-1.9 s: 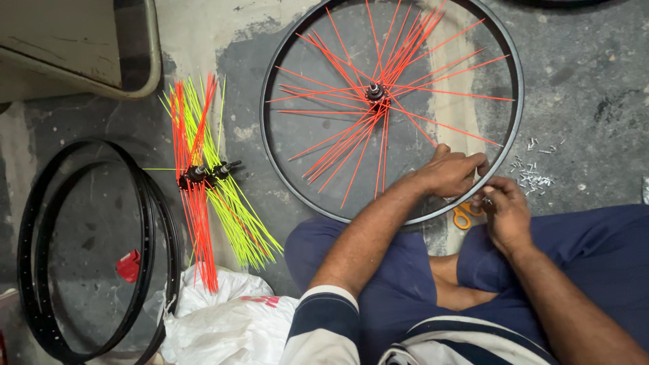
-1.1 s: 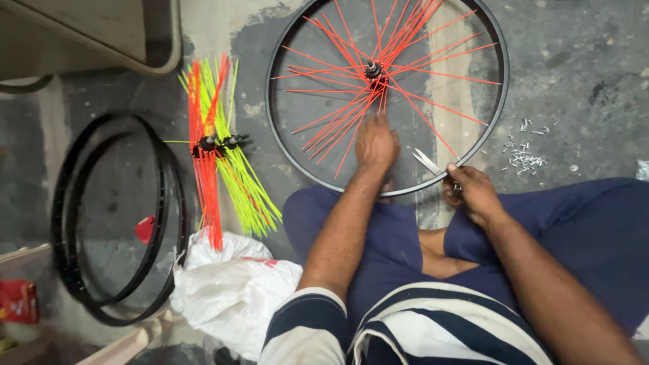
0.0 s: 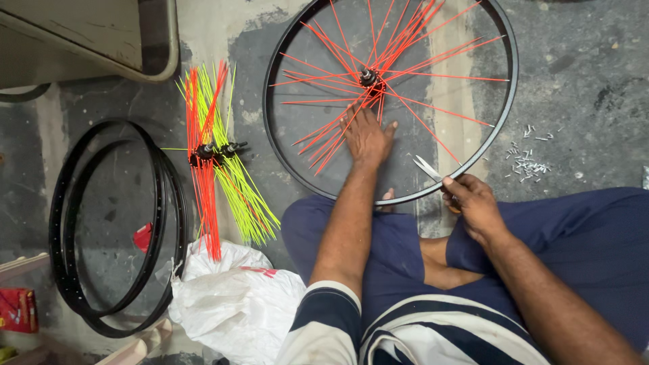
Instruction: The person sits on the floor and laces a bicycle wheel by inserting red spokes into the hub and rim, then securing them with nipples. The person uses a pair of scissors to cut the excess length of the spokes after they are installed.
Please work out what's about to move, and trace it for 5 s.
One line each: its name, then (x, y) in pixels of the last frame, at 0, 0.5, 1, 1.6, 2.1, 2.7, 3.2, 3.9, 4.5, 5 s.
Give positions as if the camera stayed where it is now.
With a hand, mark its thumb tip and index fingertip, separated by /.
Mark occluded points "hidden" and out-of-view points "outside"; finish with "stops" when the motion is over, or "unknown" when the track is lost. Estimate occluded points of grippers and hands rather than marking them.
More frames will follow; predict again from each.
handful of silver spoke nipples: hidden (452, 201) (453, 202) (463, 199) (471, 197) hidden hidden hidden hidden hidden
left hand: (395, 123)/(364, 105) (379, 122)/(373, 119) (387, 134)/(382, 124) (440, 134)/(422, 118) (416, 127)/(433, 106) (399, 138)/(392, 133) (406, 117)/(410, 130) (361, 91)/(359, 86) (378, 116)/(371, 113) (425, 163)/(421, 168)
right hand: (447, 180)/(446, 184) (447, 180)/(445, 185) (447, 181)/(446, 186) (444, 181)/(448, 187) (462, 178)/(464, 183) (458, 171)/(465, 172) (441, 178)/(441, 184) (443, 184)/(435, 194) stops

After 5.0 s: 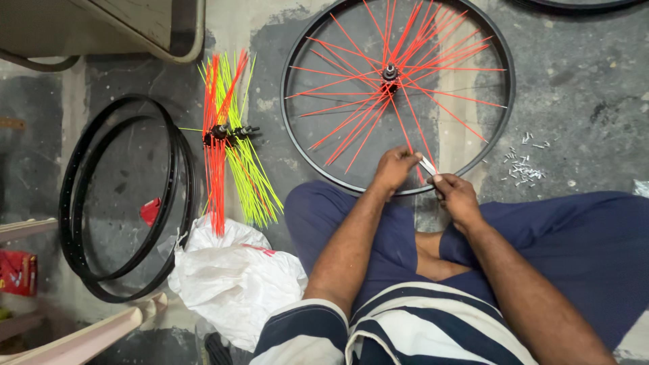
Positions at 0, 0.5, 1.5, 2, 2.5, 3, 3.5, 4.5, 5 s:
bicycle wheel with red spokes: (396, 80) (389, 71) (390, 87) (389, 85) (389, 85) (388, 83) (385, 80) (386, 73) (384, 73)
handful of silver spoke nipples: hidden (471, 191) (473, 175) (470, 172) hidden hidden hidden (474, 169) hidden
left hand: (421, 155)/(417, 159) (450, 152)/(445, 156) (464, 152)/(460, 157) (463, 152)/(460, 157) (462, 150)/(460, 157) (461, 148)/(460, 156) (460, 149)/(460, 156) (462, 155)/(456, 159) (458, 153)/(448, 159)
right hand: (436, 176)/(428, 183) (471, 192)/(467, 183) (472, 174)/(473, 165) (470, 171)/(471, 166) (465, 167)/(469, 164) (464, 164)/(468, 162) (466, 164)/(471, 162) (462, 167)/(464, 160) (471, 168)/(471, 161)

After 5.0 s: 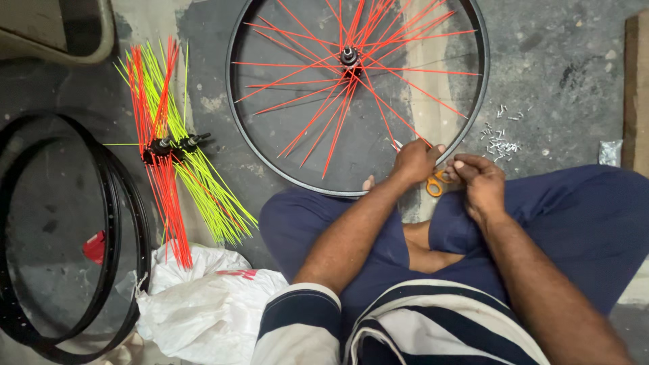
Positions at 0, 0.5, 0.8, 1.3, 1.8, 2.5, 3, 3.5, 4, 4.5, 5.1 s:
handful of silver spoke nipples: hidden hidden hidden hidden hidden hidden (451, 177) (467, 161) hidden hidden hidden
left hand: (443, 150)/(432, 155) (444, 150)/(431, 158) (441, 150)/(432, 152) (446, 148)/(438, 150) (440, 156)/(443, 151) (436, 155)/(440, 154) (444, 152)/(439, 150) (433, 135)/(432, 133) (437, 146)/(427, 138) (441, 147)/(435, 141) (442, 148)/(433, 139)
right hand: (458, 166)/(457, 158) (462, 164)/(461, 159) (461, 168)/(467, 167) (455, 165)/(456, 160) (438, 165)/(448, 165) (455, 164)/(452, 167) (447, 164)/(444, 157) (471, 147)/(466, 141) (479, 138)/(476, 134) (474, 149)/(475, 146) (448, 168)/(451, 163)

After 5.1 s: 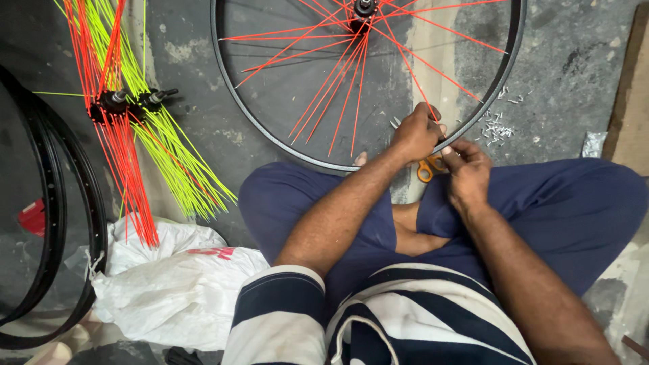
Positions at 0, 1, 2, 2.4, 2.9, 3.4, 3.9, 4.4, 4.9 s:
bicycle wheel with red spokes: (367, 27) (365, 27) (365, 20) (364, 17) (368, 14) stops
left hand: (442, 128)/(433, 116) (442, 125)/(431, 112) (445, 133)/(431, 115) (440, 144)/(444, 130) stops

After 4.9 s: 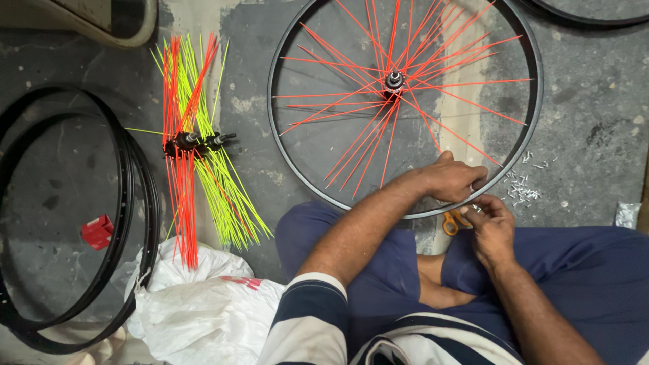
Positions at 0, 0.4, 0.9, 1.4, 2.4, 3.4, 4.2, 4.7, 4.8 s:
bicycle wheel with red spokes: (404, 88) (403, 89) (405, 85) (402, 91) (396, 88) (401, 85) (406, 97) (404, 103) (406, 103)
left hand: (467, 199)/(474, 187) (468, 203)/(476, 185) (415, 115)/(417, 106) (426, 139)/(414, 138) (389, 127)/(385, 122) (445, 149)/(439, 125) (381, 85)/(382, 75) (387, 97)/(378, 97) (384, 101)/(377, 98)
right hand: (464, 211)/(471, 199) (470, 209)/(472, 199) (488, 183)/(490, 185) (451, 200)/(453, 207) (450, 197)/(450, 203) (459, 193)/(464, 209) (462, 200)/(459, 213) (467, 204)/(463, 216) (468, 203)/(465, 215)

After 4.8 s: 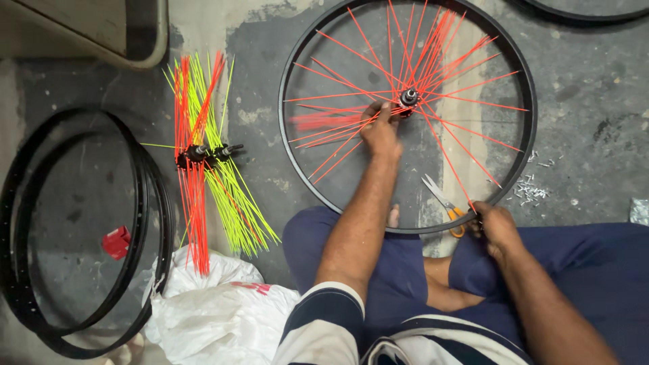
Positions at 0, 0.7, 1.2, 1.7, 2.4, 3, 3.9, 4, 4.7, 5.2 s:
bicycle wheel with red spokes: (408, 106) (412, 122) (413, 135) (416, 109) (403, 100) (406, 102) (405, 100) (405, 101) (408, 115) (409, 112)
left hand: (386, 105)/(379, 104) (408, 184)/(403, 185) (430, 210)/(425, 206) (468, 188)/(459, 185) (481, 182)/(477, 187) (487, 185)/(481, 187) (487, 191)/(485, 198) (486, 194)/(487, 197) (482, 200)/(480, 201) (484, 194)/(475, 193)
right hand: (474, 202)/(471, 213) (467, 209)/(471, 220) (466, 215)/(470, 225) (491, 214)/(490, 206) (510, 198)/(509, 202) (492, 201)/(494, 197) (492, 203)/(498, 199) (490, 207)/(496, 199) (484, 212)/(489, 205) (483, 208)/(488, 202)

